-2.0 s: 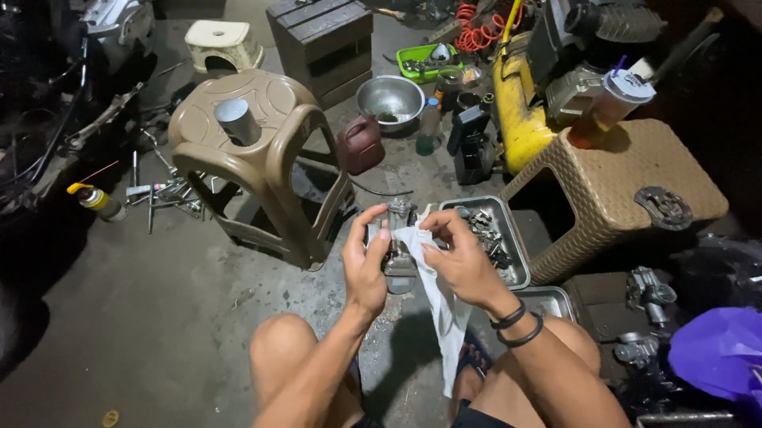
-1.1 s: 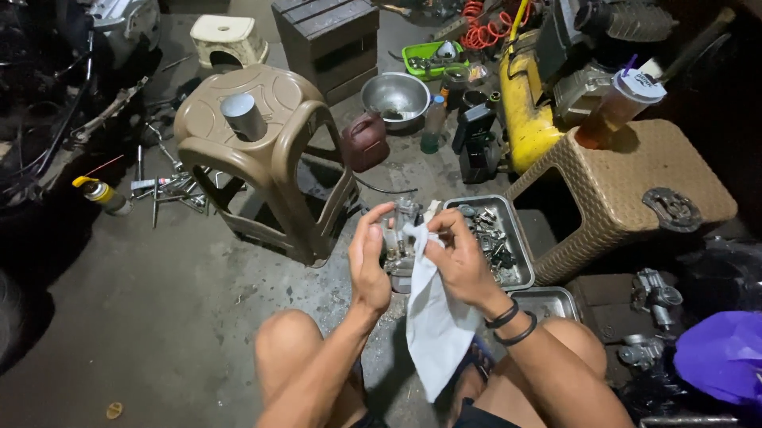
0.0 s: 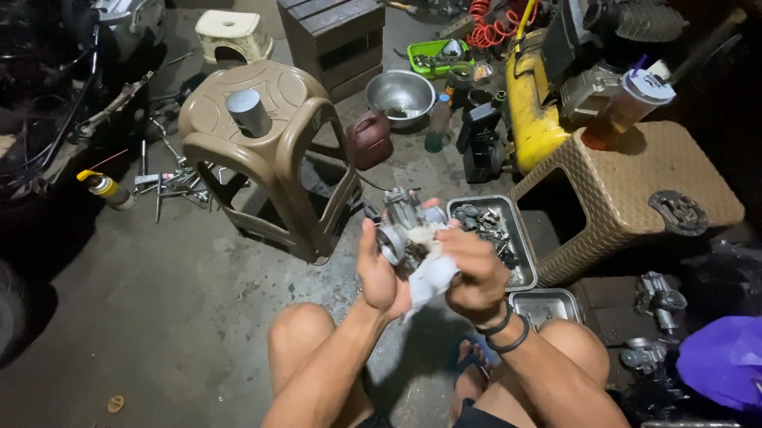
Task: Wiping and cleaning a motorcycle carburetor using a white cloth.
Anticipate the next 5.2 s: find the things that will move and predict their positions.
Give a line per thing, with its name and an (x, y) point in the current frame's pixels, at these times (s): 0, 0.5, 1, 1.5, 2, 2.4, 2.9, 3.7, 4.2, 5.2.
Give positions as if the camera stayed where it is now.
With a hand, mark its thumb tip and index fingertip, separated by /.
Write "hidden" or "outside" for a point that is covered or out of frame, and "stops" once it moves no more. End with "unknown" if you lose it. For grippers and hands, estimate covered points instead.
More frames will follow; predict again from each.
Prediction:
silver metal carburetor: (406, 229) (414, 227) (408, 220) (395, 218) (391, 219) (394, 219) (399, 221) (411, 229) (408, 230) (402, 225)
white cloth: (431, 264) (489, 257) (439, 296) (435, 298) (427, 288) (427, 288) (434, 293) (458, 252) (476, 272) (463, 286)
left hand: (365, 217)/(438, 202) (388, 219)/(416, 195) (387, 229)/(395, 207) (394, 211)/(389, 206) (394, 214)/(384, 205) (393, 216)/(386, 203) (403, 227)/(380, 199) (383, 218)/(412, 198) (361, 212)/(407, 187) (393, 224)/(386, 187)
right hand: (434, 274)/(441, 259) (518, 246)/(522, 232) (427, 264)/(429, 252) (414, 255)/(408, 239) (420, 252)/(419, 231) (423, 253)/(424, 230) (432, 242)/(433, 225) (498, 217)/(493, 208) (497, 221)/(504, 193) (448, 252)/(444, 239)

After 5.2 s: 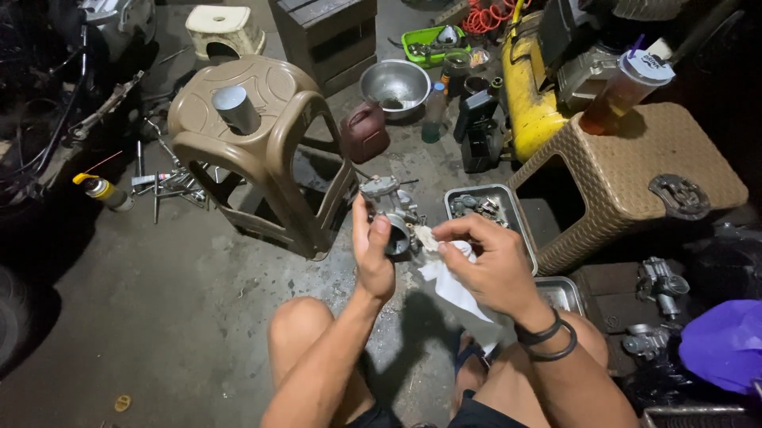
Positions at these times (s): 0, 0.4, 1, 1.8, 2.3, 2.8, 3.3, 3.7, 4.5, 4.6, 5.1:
white cloth: (455, 279) (442, 259) (413, 250) (437, 269) (440, 265) (445, 263) (435, 303) (435, 300) (440, 278) (441, 278) (440, 308)
left hand: (382, 218)/(376, 180) (386, 220)/(379, 184) (378, 215)/(367, 193) (395, 219)/(377, 186) (408, 219)/(378, 186) (420, 230)/(379, 185) (405, 213)/(385, 183) (416, 236)/(378, 181) (397, 232)/(379, 183) (407, 245)/(371, 184) (403, 215)/(378, 187)
right hand: (439, 245)/(435, 232) (432, 233)/(446, 222) (412, 245)/(408, 243) (429, 243)/(421, 238) (435, 241)/(445, 243) (437, 240)/(448, 235) (429, 246)/(430, 257) (430, 235)/(435, 223) (429, 246)/(428, 237) (429, 243)/(426, 235) (432, 248)/(423, 248)

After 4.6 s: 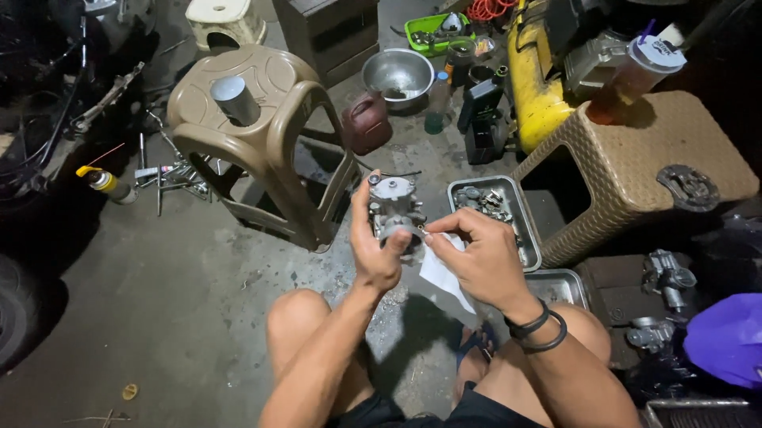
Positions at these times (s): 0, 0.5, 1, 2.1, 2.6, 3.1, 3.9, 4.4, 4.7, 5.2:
silver metal carburetor: (395, 212) (403, 210) (400, 207) (398, 210) (378, 204) (391, 199) (387, 199) (392, 197) (395, 195) (408, 201)
white cloth: (443, 271) (442, 301) (448, 279) (444, 235) (419, 234) (426, 241) (425, 243) (431, 250) (435, 251) (473, 250)
left hand: (408, 238)/(373, 176) (405, 207)/(380, 179) (401, 219)/(386, 171) (358, 188)/(404, 179) (371, 188)/(359, 185) (398, 197)/(362, 179) (396, 195)/(356, 179) (406, 199)/(359, 181) (408, 193)/(364, 174) (374, 183)/(412, 176)
right hand: (431, 235)/(428, 228) (434, 240)/(425, 241) (470, 200)/(475, 185) (447, 213)/(455, 209) (413, 234)/(403, 225) (424, 219)/(430, 218) (422, 219)/(423, 218) (423, 219)/(429, 220) (429, 218)/(433, 218) (480, 210)/(479, 212)

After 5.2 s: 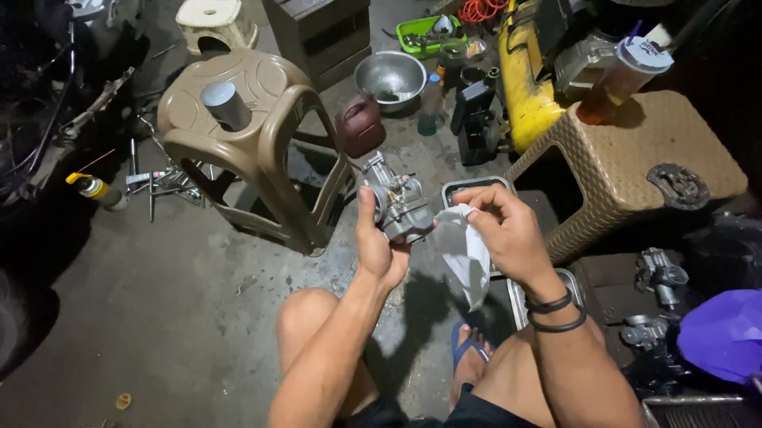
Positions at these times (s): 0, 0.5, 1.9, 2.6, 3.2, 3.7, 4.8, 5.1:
white cloth: (464, 252) (435, 290) (443, 266) (429, 260) (421, 258) (436, 272) (427, 256) (443, 266)
left hand: (364, 186)/(402, 179) (368, 188)/(373, 184) (378, 196)/(382, 182) (382, 204)/(371, 177) (375, 204)/(366, 181) (385, 212)/(370, 182) (369, 204)/(372, 180) (390, 205)/(367, 179)
right hand: (470, 212)/(469, 214) (437, 222)/(436, 221) (431, 216)/(432, 217) (421, 225)/(422, 225) (426, 223)/(413, 222) (434, 230)/(421, 226) (430, 225)/(422, 220) (430, 234)/(425, 229)

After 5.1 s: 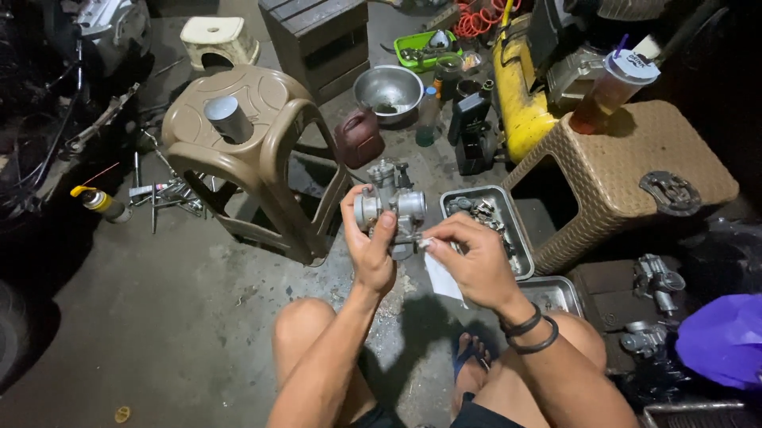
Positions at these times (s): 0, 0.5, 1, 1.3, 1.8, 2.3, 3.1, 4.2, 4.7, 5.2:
silver metal carburetor: (392, 209) (404, 215) (404, 218) (403, 218) (412, 220) (407, 218) (411, 223) (408, 230) (409, 231) (413, 233)
white cloth: (442, 273) (441, 269) (439, 252) (438, 257) (446, 253) (439, 264) (463, 273) (443, 292) (451, 285) (449, 278)
left hand: (389, 214)/(367, 189) (403, 218)/(382, 195) (407, 223)/(384, 199) (403, 217)/(383, 197) (419, 219)/(396, 198) (410, 218)/(389, 198) (384, 204)/(399, 193) (390, 212)/(405, 210) (438, 241)/(417, 203) (440, 257)/(403, 204)
right hand: (428, 243)/(423, 237) (431, 232)/(429, 225) (436, 219)/(436, 213) (430, 228)/(428, 223) (437, 225)/(440, 221) (437, 219)/(437, 222) (495, 197)/(500, 189) (445, 225)/(441, 216) (455, 220)/(452, 208) (447, 224)/(453, 209)

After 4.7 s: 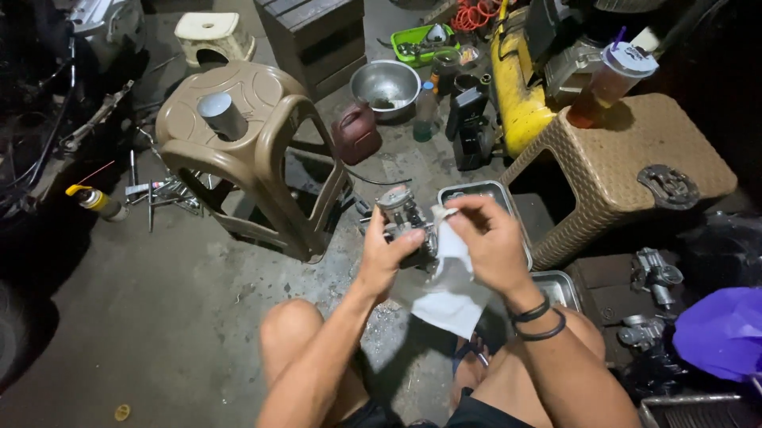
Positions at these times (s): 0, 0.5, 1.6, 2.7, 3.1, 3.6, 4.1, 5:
silver metal carburetor: (405, 226) (409, 228) (413, 237) (423, 249) (427, 256) (425, 266) (422, 255) (420, 252)
white cloth: (448, 279) (445, 273) (456, 268) (471, 237) (467, 235) (443, 242) (448, 253) (430, 225)
left hand: (433, 236)/(413, 197) (437, 251)/(399, 199) (443, 260)/(420, 214) (441, 284)/(426, 219) (446, 296)/(430, 226) (447, 305)/(429, 238) (431, 263)/(412, 230) (391, 223)/(393, 224)
right hand: (451, 215)/(448, 203) (443, 219)/(449, 203) (475, 198)/(474, 184) (485, 196)/(497, 194) (475, 214)/(488, 214) (429, 242)/(449, 233) (445, 249)/(451, 192) (443, 227)/(449, 218)

